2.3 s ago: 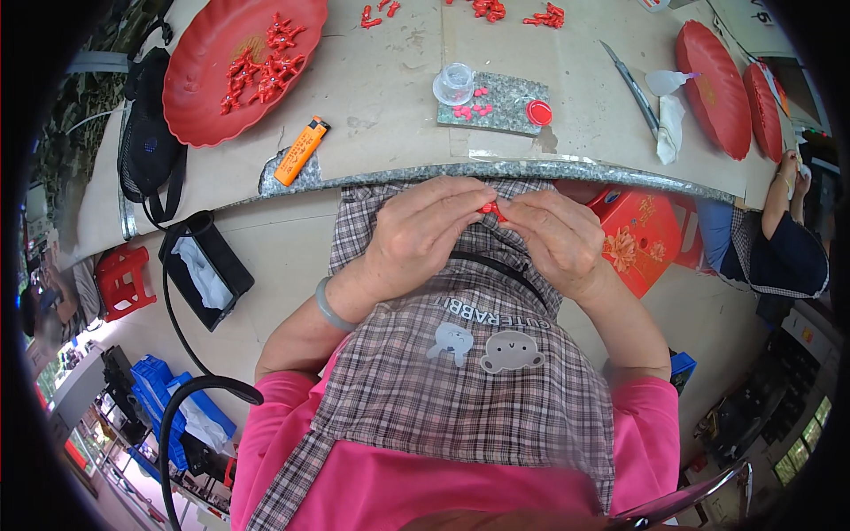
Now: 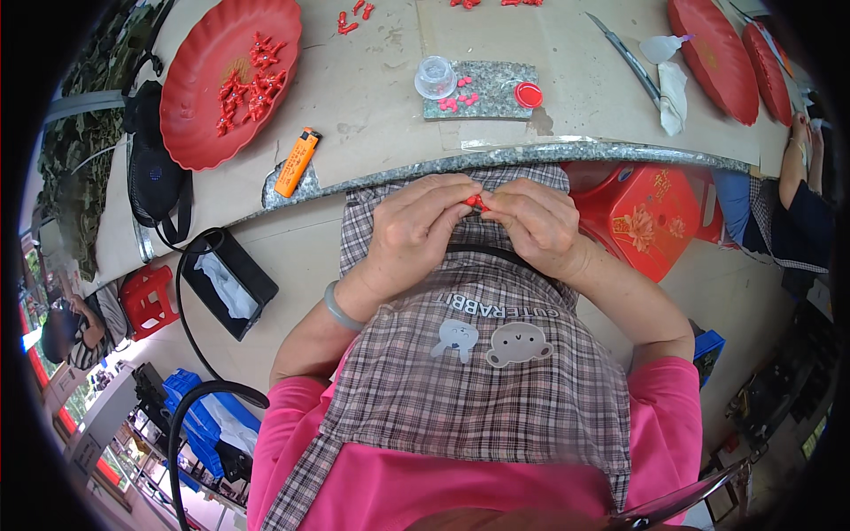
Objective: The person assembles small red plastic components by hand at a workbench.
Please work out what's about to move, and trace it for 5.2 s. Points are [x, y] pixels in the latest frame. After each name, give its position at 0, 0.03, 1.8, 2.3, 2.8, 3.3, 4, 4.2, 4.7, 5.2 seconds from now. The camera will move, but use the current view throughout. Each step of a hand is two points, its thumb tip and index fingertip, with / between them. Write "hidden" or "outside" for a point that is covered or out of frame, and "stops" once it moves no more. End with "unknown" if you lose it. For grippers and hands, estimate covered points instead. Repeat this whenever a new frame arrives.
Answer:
red plastic figurine body: [474, 202] [474, 202] [468, 196] [467, 195] [463, 195] [464, 198] [467, 204] [466, 215] [472, 204] [457, 202]
left hand: [462, 204]/[472, 186] [462, 204]/[472, 186] [459, 199]/[466, 184] [457, 199]/[466, 181] [456, 207]/[461, 177] [457, 203]/[468, 178] [445, 186]/[474, 179] [446, 203]/[464, 196] [469, 220]/[464, 175] [464, 222]/[460, 197]
right hand: [489, 212]/[492, 200] [489, 212]/[492, 200] [482, 206]/[485, 192] [480, 205]/[484, 192] [481, 201]/[484, 190] [481, 191]/[481, 199] [492, 200]/[483, 187] [495, 207]/[479, 192] [492, 194]/[479, 174] [484, 42]/[467, 27]

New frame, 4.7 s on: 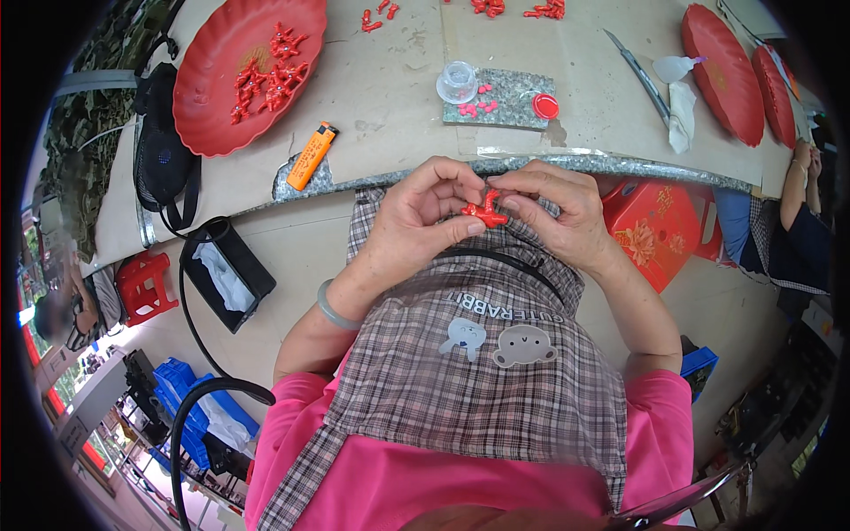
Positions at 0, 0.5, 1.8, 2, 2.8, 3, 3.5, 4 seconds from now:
red plastic figurine body: [486, 212] [471, 209] [454, 179] [456, 189] [468, 181] [472, 185] [482, 196] [482, 192]
small red plastic limb piece: hidden hidden [485, 170] [487, 185] [544, 147] [555, 133] [564, 117] [559, 118]
left hand: [483, 227]/[481, 183] [478, 229]/[475, 205] [476, 191]/[475, 171] [482, 195]/[480, 182] [469, 183]/[483, 167] [472, 184]/[484, 172] [481, 198]/[493, 186] [481, 197]/[493, 183]
right hand: [505, 203]/[495, 183] [511, 56]/[496, 40] [492, 175]/[482, 153] [493, 188]/[487, 166] [552, 150]/[547, 138] [562, 135]/[557, 124] [570, 122]/[570, 112] [573, 117]/[566, 107]

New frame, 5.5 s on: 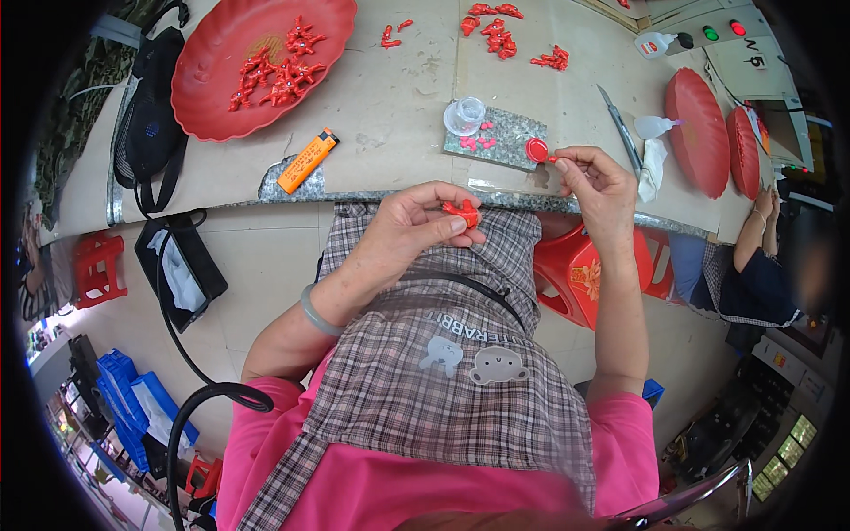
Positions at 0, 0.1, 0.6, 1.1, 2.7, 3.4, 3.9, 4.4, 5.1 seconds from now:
red plastic figurine body: [465, 214] [466, 211] [472, 208] [470, 215] [470, 228] [463, 244] stops
small red plastic limb piece: [551, 159] [550, 161] [503, 210] [491, 216] [486, 234] [479, 249] stops
left hand: [464, 220]/[477, 206] [464, 218]/[475, 203] [468, 217]/[478, 195] [468, 226]/[477, 201] [463, 235]/[471, 219] [458, 253]/[465, 237] stops
right hand: [559, 163]/[556, 152] [558, 164]/[553, 156] [512, 210]/[507, 204] [499, 217]/[495, 211] [487, 242]/[493, 226] [479, 256]/[486, 245] [474, 256]/[482, 244] stops

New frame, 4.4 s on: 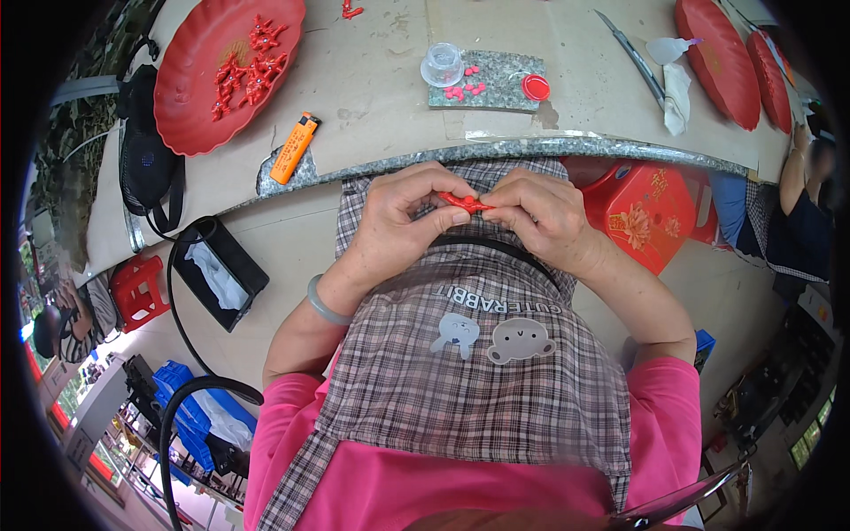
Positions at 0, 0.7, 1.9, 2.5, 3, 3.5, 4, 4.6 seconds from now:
red plastic figurine body: [466, 203] [466, 203] [465, 204] [467, 203] [467, 206] [425, 168] hidden hidden
small red plastic limb piece: [485, 207] [485, 207] [486, 209] [489, 201] [487, 191] [435, 148] hidden hidden
left hand: [467, 216]/[470, 195] [467, 216]/[468, 195] [462, 211]/[469, 193] [456, 204]/[473, 165] [455, 199]/[460, 182] [417, 171]/[416, 145] [234, 98]/[225, 94] [257, 94]/[246, 92]
right hand: [485, 219]/[488, 202] [483, 216]/[488, 202] [486, 218]/[491, 198] [492, 206]/[489, 191] [497, 198]/[489, 170] [514, 181]/[500, 175] [442, 198]/[416, 201] [407, 201]/[377, 206]

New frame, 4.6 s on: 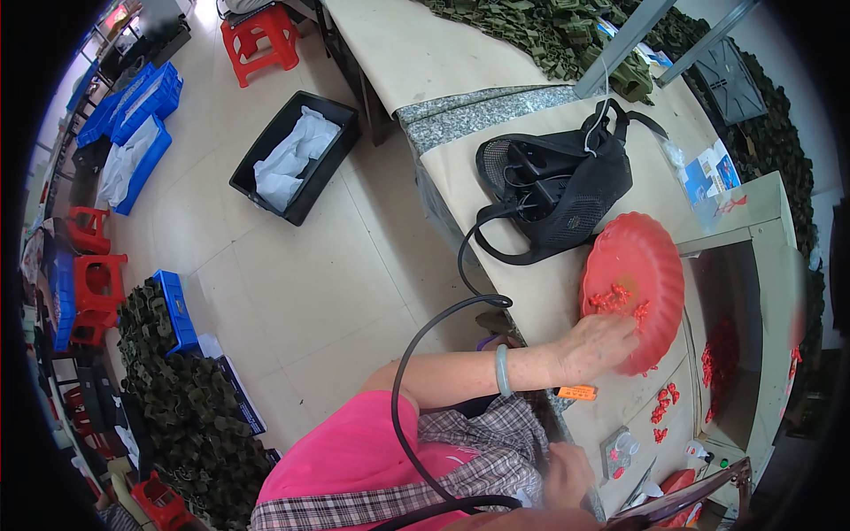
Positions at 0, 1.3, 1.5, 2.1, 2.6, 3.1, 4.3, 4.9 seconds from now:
red plastic figurine body: [654, 377] [654, 377] [659, 374] [651, 405] [610, 463] [586, 471] [581, 477] [578, 472]
small red plastic limb piece: hidden hidden hidden hidden [618, 485] [593, 491] [584, 487] [579, 487]
left hand: [614, 348]/[619, 344] [656, 396]/[661, 394] [658, 381]/[662, 375] [649, 418]/[657, 409] [613, 474]/[623, 464] [589, 480]/[595, 470] [585, 485]/[592, 478] [582, 484]/[586, 477]
right hand: [557, 457]/[554, 449] [605, 505]/[614, 501] [629, 485]/[635, 480] [650, 428]/[652, 427] [614, 486]/[620, 481] [598, 494]/[596, 491] [584, 491]/[586, 488] [577, 490]/[582, 485]

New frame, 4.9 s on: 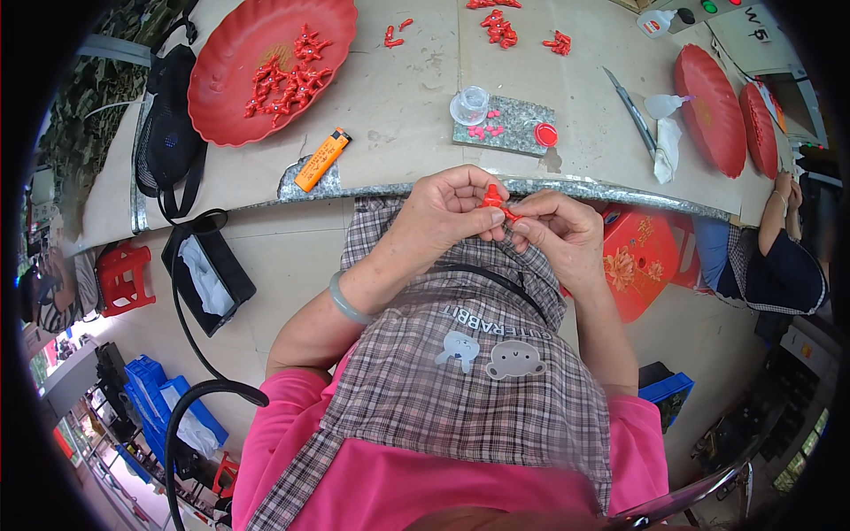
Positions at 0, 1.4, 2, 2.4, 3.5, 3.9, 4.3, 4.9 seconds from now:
small red plastic limb piece: [511, 216] [558, 146] [556, 146] [556, 146] [544, 191] [518, 208] [516, 210] [511, 212]
left hand: [500, 211]/[503, 196] [501, 218]/[515, 196] [501, 223]/[520, 203] [497, 209]/[517, 198] [487, 202]/[499, 179] [489, 208]/[500, 184] [493, 215]/[503, 192] [496, 217]/[505, 198]
right hand: [516, 222]/[511, 209] [578, 151]/[568, 141] [582, 167]/[563, 143] [584, 159]/[565, 142] [552, 194]/[550, 187] [526, 222]/[528, 206] [522, 223]/[524, 212] [520, 226]/[522, 214]

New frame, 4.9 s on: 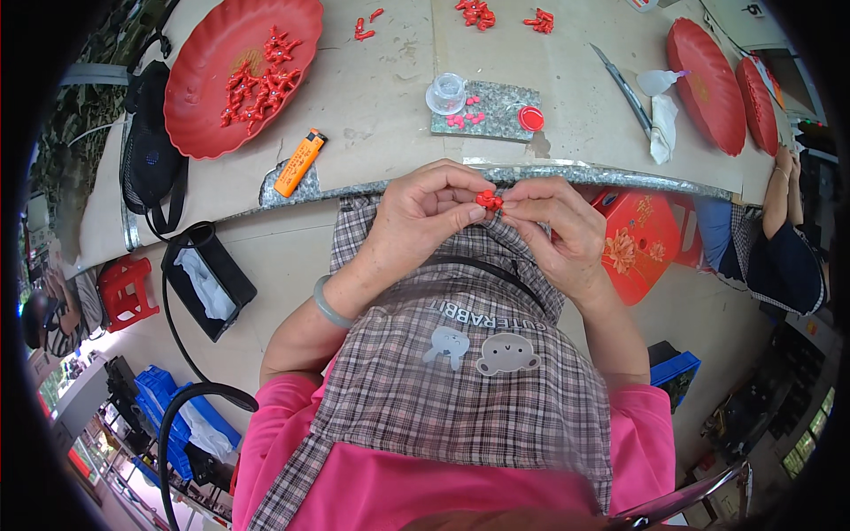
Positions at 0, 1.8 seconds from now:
red plastic figurine body: [487, 200] [485, 232]
small red plastic limb piece: [498, 203] [492, 235]
right hand: [508, 218]/[509, 205] [497, 245]/[500, 241]

